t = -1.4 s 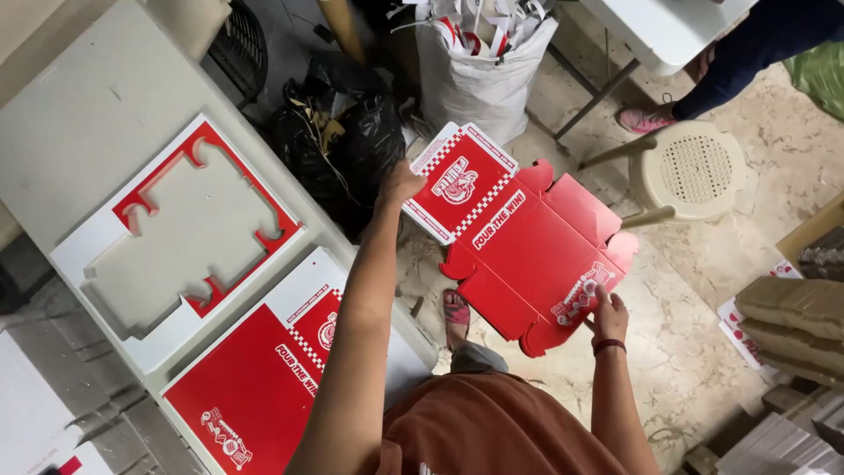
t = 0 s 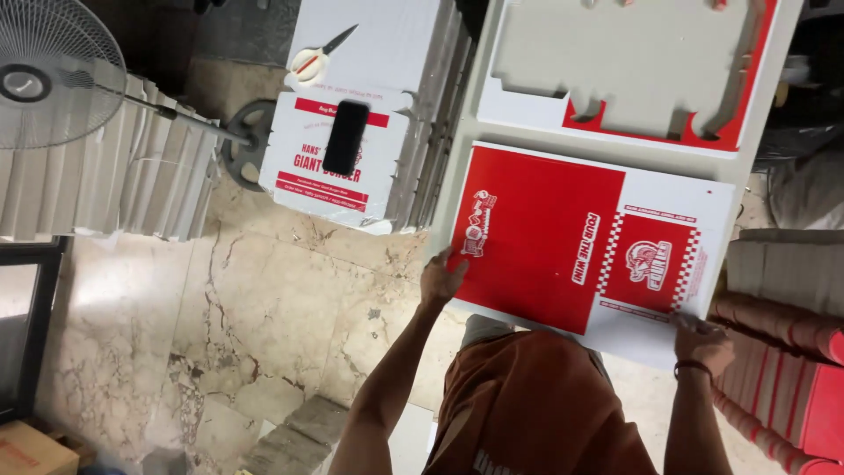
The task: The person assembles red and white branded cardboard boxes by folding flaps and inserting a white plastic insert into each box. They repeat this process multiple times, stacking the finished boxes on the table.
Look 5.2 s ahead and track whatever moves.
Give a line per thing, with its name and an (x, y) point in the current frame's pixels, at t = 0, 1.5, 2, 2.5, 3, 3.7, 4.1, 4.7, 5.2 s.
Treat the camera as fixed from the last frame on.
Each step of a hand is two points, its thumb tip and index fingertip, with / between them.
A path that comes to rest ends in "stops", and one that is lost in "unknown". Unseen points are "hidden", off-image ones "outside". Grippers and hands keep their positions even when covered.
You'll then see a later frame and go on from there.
bunch of red and white printed box sheets: (580, 251) (583, 256) (567, 261) (544, 309) (563, 294) (551, 296) (555, 291) (563, 289) (573, 291)
left hand: (467, 259)/(453, 247) (445, 269)/(446, 250) (432, 265)/(430, 251) (412, 329)/(405, 292) (385, 182)/(403, 172) (433, 323)/(426, 299) (601, 344)/(609, 295) (617, 336)/(650, 293) (643, 302)/(685, 301)
right hand: (673, 315)/(696, 319) (672, 317)/(664, 314) (637, 353)/(635, 340) (674, 410)/(703, 380) outside/(821, 317) (648, 394)/(658, 388) (633, 377)/(623, 365) (661, 406)/(679, 380) (675, 261)/(680, 281)

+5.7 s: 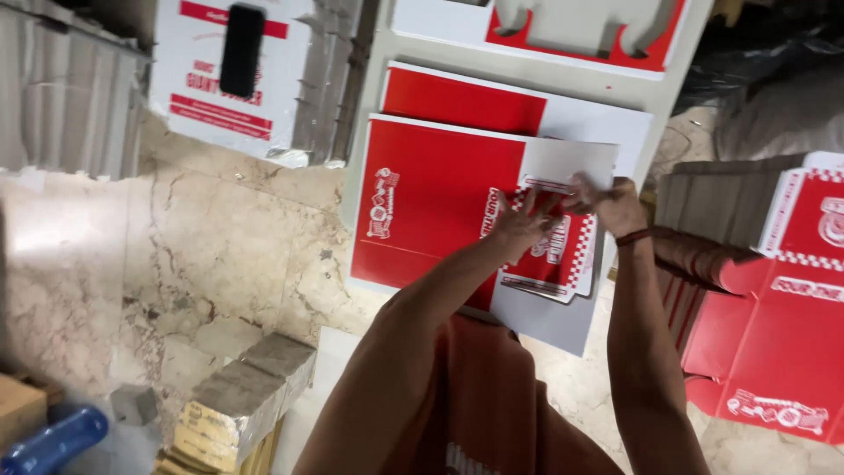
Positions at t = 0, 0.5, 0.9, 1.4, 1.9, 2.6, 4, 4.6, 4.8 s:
bunch of red and white printed box sheets: (481, 222) (483, 206) (488, 202) (490, 207) (491, 208) (493, 202) (485, 204) (506, 265) (501, 263)
left hand: (549, 232)/(569, 214) (500, 240)/(548, 232) (482, 273)/(529, 256) (493, 271)/(538, 251) (480, 242)/(512, 228) (404, 261)/(449, 237) (413, 187)/(437, 170) (398, 310)/(406, 282) (422, 211)/(419, 169)
right hand: (574, 175)/(573, 189) (666, 303)/(671, 302) (514, 300)/(508, 292) (509, 277)/(512, 280) (508, 274)/(517, 279) (406, 275)/(420, 283) (387, 284)/(392, 299) (539, 374)/(552, 387) (560, 432)/(572, 402)

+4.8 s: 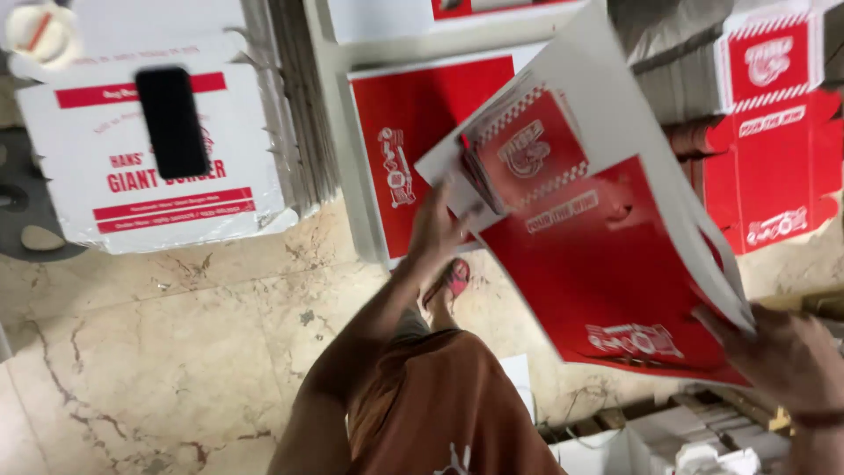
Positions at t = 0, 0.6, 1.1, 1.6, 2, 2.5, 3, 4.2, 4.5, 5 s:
bunch of red and white printed box sheets: (580, 218) (602, 228) (581, 211) (502, 173) (484, 176) (493, 177) (486, 175) (484, 178) (495, 184) (492, 192)
left hand: (482, 207)/(456, 170) (417, 188)/(431, 160) (406, 215)/(401, 188) (384, 159)/(346, 124) (546, 218)/(551, 175) (582, 233)/(593, 173) (400, 267)/(361, 263) (554, 246)/(558, 195) (595, 239)/(596, 189) (587, 221)/(598, 188)
right hand: (705, 332)/(698, 303) (763, 276)/(771, 250) (726, 176)/(726, 168) (563, 99)/(559, 52) (616, 212)/(596, 223) (616, 211)/(598, 214) (596, 223)/(592, 225) (599, 223)/(593, 233) (628, 223)/(603, 219) (602, 239)/(588, 256)

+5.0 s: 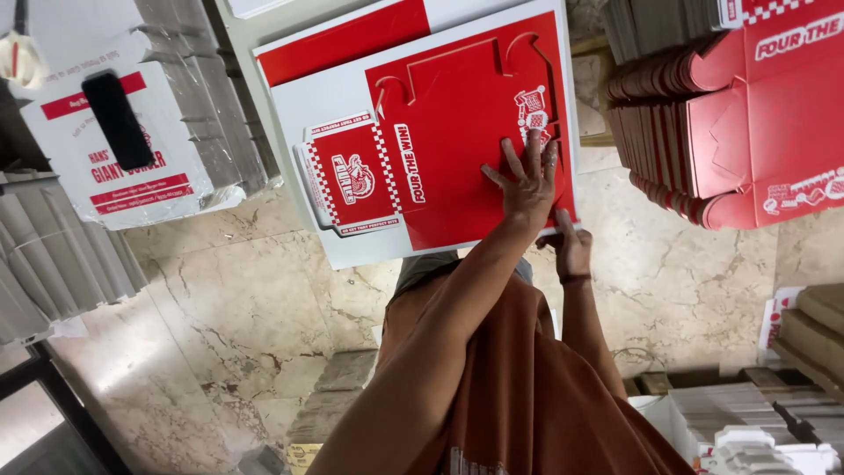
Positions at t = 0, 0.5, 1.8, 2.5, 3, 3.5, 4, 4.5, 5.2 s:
bunch of red and white printed box sheets: (429, 156) (429, 145) (444, 141) (443, 129) (447, 133) (445, 133) (441, 139) (441, 140) (448, 138)
left hand: (542, 185)/(554, 145) (510, 210)/(545, 176) (525, 211)/(553, 169) (433, 199)/(445, 166) (430, 217)/(445, 156) (428, 201)/(447, 154) (404, 241)/(406, 231) (343, 219)/(300, 197) (328, 214)/(330, 216)
right hand: (560, 206)/(545, 225) (542, 194)/(548, 217) (548, 200)/(548, 216) (539, 202)/(516, 220) (433, 213)/(449, 228) (439, 215)/(440, 235) (446, 215)/(444, 231) (557, 141)/(594, 126) (564, 120)/(582, 125)

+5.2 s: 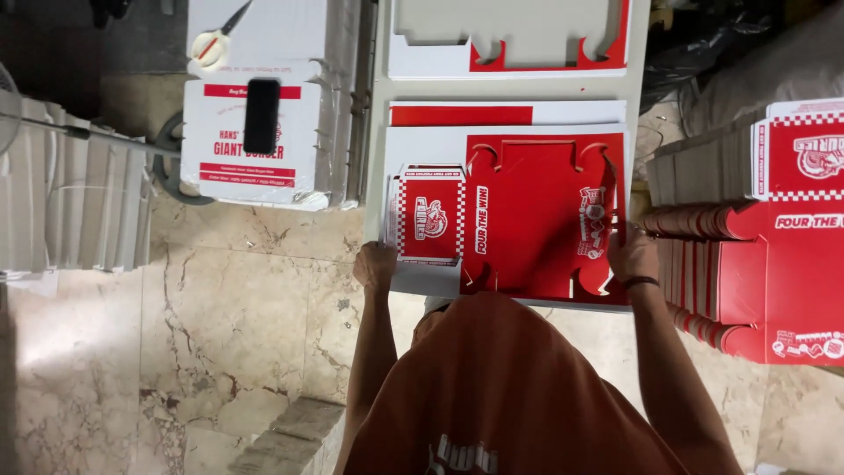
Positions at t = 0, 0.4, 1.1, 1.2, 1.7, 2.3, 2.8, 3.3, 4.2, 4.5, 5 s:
bunch of red and white cardboard offcut frames: hidden (513, 183) (503, 189) (506, 201) outside outside outside outside outside outside outside
left hand: (390, 246)/(387, 249) (344, 165)/(346, 171) (342, 154)/(343, 156) (346, 147)/(346, 146) outside (423, 75)/(445, 24) (431, 74)/(439, 22) outside (392, 11)/(390, 10) (392, 12)/(392, 11) outside
right hand: (609, 229)/(621, 239) (659, 141)/(653, 145) (653, 155)/(656, 145) (655, 156)/(657, 153) outside (576, 86)/(583, 32) (594, 73)/(593, 34) outside/(642, 1) outside outside outside

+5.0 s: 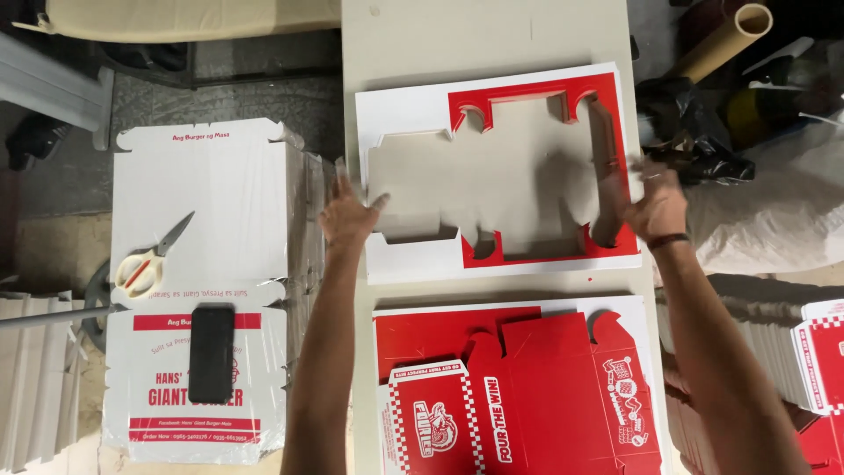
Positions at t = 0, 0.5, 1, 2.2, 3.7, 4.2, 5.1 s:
bunch of red and white printed box sheets: (517, 406) (517, 406) (517, 406) (499, 391) (488, 442) (539, 451) (493, 420)
bunch of red and white cardboard offcut frames: (496, 175) (495, 180) (495, 177) (491, 209) stops
left hand: (391, 200)/(352, 178) (408, 284)/(432, 236) (405, 280)/(421, 236) (393, 444)/(371, 422) outside/(370, 471) outside/(339, 454) (369, 463)/(366, 434)
right hand: (619, 184)/(626, 171) (592, 272)/(576, 240) (597, 268)/(588, 243) (601, 397)/(632, 381) (597, 462)/(599, 435) outside outside

